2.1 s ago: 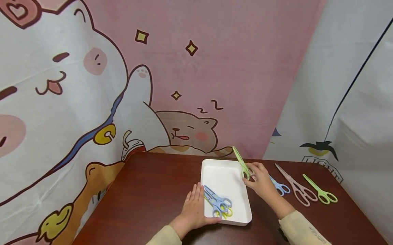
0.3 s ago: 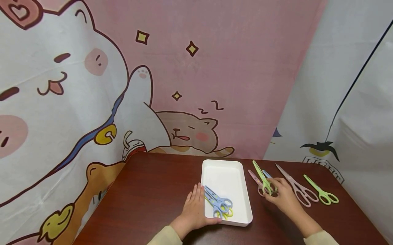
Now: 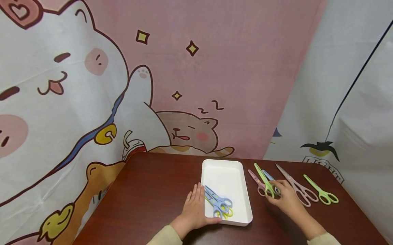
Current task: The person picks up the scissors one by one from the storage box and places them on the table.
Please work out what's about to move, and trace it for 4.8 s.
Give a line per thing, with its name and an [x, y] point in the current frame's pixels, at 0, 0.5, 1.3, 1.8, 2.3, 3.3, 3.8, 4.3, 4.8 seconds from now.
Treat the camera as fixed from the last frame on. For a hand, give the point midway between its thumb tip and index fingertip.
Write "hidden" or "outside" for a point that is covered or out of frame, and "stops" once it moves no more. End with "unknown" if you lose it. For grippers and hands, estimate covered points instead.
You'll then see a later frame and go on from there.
light green scissors: [266, 182] [268, 188] [267, 200] [268, 205] stops
right hand: [272, 190] [275, 197] [275, 212] [275, 216] [276, 217] [274, 215] [268, 199] [252, 192] [231, 194]

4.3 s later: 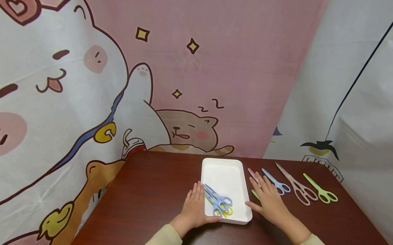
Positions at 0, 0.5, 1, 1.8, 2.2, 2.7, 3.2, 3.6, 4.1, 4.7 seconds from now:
light blue scissors: [218, 199] [218, 199] [218, 199] [217, 193] [217, 193] [220, 191] [223, 188] [226, 187] [231, 185] [240, 182]
right hand: [252, 191] [231, 193] [217, 200] [224, 202] [226, 204] [229, 200] [231, 197] [234, 196] [239, 193] [248, 190]

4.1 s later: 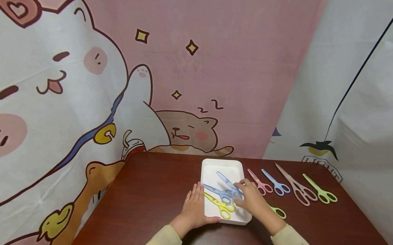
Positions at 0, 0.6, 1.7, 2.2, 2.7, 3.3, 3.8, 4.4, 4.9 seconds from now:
light blue scissors: [231, 185] [240, 182] [259, 184] [267, 188] [276, 191] [286, 197] [291, 203] [293, 210] [292, 212]
right hand: [239, 193] [248, 191] [267, 194] [275, 197] [283, 199] [294, 206] [299, 212] [302, 220] [301, 222]

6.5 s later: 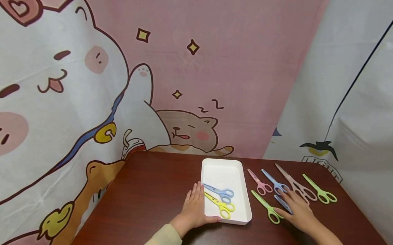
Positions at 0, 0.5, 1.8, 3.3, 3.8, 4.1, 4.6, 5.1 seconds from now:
light blue scissors: [219, 193] [219, 193] [219, 193] [218, 192] [218, 192] [219, 191] [223, 185] [227, 182]
right hand: [281, 201] [269, 192] [234, 189] [223, 196] [225, 198] [226, 196] [231, 191] [234, 188]

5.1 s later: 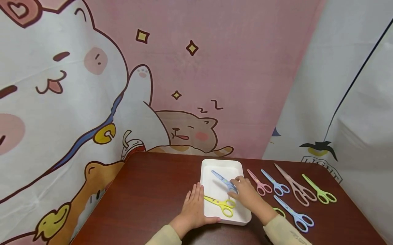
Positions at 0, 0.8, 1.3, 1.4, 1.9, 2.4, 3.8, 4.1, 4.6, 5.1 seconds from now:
light blue scissors: [227, 182] [235, 181] [239, 180] [240, 180] [246, 181] [254, 183] [275, 189] [283, 192] [293, 195] [302, 200]
right hand: [234, 188] [242, 186] [247, 185] [248, 185] [253, 187] [260, 189] [284, 196] [291, 198] [301, 202] [311, 208]

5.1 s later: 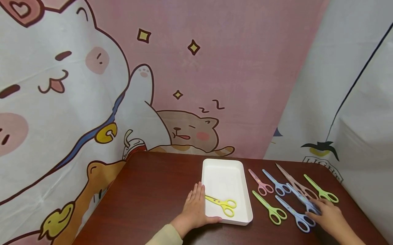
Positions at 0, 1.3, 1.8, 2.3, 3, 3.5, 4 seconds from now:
light blue scissors: [304, 200] [315, 214] stops
right hand: [313, 208] [325, 228] [325, 228] [324, 229] [295, 201] [268, 188] [245, 188]

